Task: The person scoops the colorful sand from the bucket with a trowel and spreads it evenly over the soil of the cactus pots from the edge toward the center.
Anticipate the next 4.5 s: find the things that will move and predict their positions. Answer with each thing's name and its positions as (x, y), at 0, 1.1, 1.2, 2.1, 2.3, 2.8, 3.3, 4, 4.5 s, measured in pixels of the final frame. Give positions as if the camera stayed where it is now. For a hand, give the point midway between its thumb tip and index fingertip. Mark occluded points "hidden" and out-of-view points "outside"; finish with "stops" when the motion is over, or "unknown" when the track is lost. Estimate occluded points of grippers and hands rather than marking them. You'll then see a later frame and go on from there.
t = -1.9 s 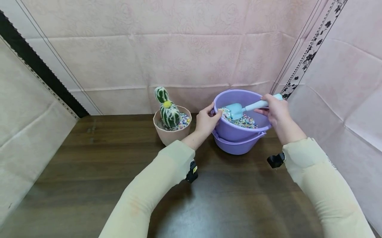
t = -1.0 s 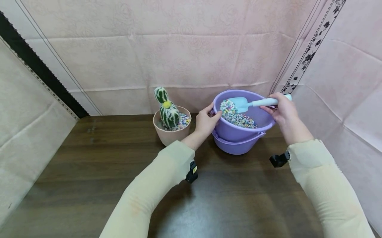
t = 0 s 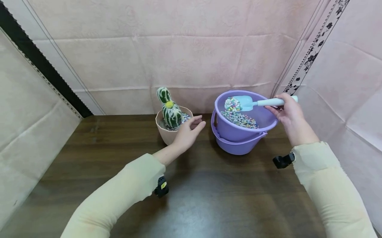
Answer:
light blue trowel: (257, 103) (259, 101) (259, 100) (256, 102) (254, 101) (249, 101) (239, 102) (223, 104) (217, 104)
left hand: (203, 119) (155, 120) (156, 120) (159, 119) (160, 122) (161, 119) stops
right hand: (275, 95) (277, 94) (277, 94) (275, 94) (273, 94) (266, 95) (255, 94) (238, 95) (232, 94)

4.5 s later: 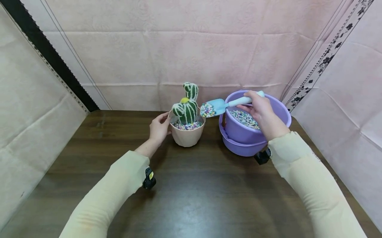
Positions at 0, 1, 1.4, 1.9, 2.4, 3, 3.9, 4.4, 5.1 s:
light blue trowel: (229, 104) (227, 103) (226, 103) (226, 103) (227, 102) (225, 101) (221, 100) (219, 100) (246, 93)
right hand: (245, 94) (241, 93) (240, 92) (239, 91) (238, 90) (236, 89) (229, 89) (225, 88) (263, 81)

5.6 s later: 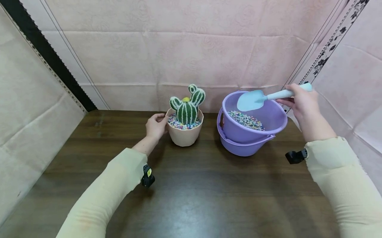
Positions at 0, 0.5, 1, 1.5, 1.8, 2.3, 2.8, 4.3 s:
light blue trowel: (269, 97) (267, 110) (265, 113) (264, 113) (265, 114) (257, 115) (258, 117) (264, 105)
left hand: (165, 115) (164, 112) (186, 108) (221, 110) (225, 107) stops
right hand: (286, 86) (275, 100) (271, 104) (271, 104) (270, 104) (260, 106) (266, 105) (282, 97)

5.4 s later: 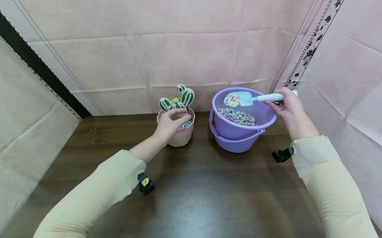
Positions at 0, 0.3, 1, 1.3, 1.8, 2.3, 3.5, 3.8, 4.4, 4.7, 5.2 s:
light blue trowel: (257, 99) (253, 97) (245, 97) (235, 99) (223, 102) (215, 103) (206, 103) (204, 102) (204, 100) stops
left hand: (187, 113) (166, 115) (161, 124) (154, 121) (151, 118) (153, 118) stops
right hand: (274, 90) (270, 89) (260, 89) (252, 91) (239, 93) (230, 93) (220, 87) (214, 88) (213, 85) (214, 84) (213, 81)

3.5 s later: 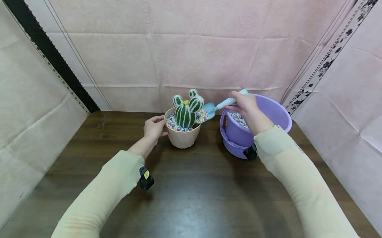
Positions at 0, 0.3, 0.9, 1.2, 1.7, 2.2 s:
light blue trowel: (218, 106) (217, 106) (218, 104) (218, 104) (219, 101) (235, 97)
right hand: (234, 92) (229, 93) (229, 90) (229, 89) (230, 85) (251, 84)

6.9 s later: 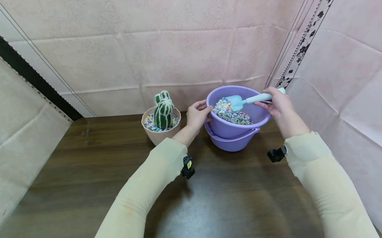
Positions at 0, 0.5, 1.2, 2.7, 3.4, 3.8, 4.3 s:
light blue trowel: (246, 101) (249, 101) (248, 96) (229, 94) (213, 98) (204, 99) (198, 102)
left hand: (209, 103) (209, 107) (176, 120) (144, 120) (142, 117) stops
right hand: (262, 91) (267, 91) (267, 85) (246, 85) (229, 88) (218, 89) (210, 90)

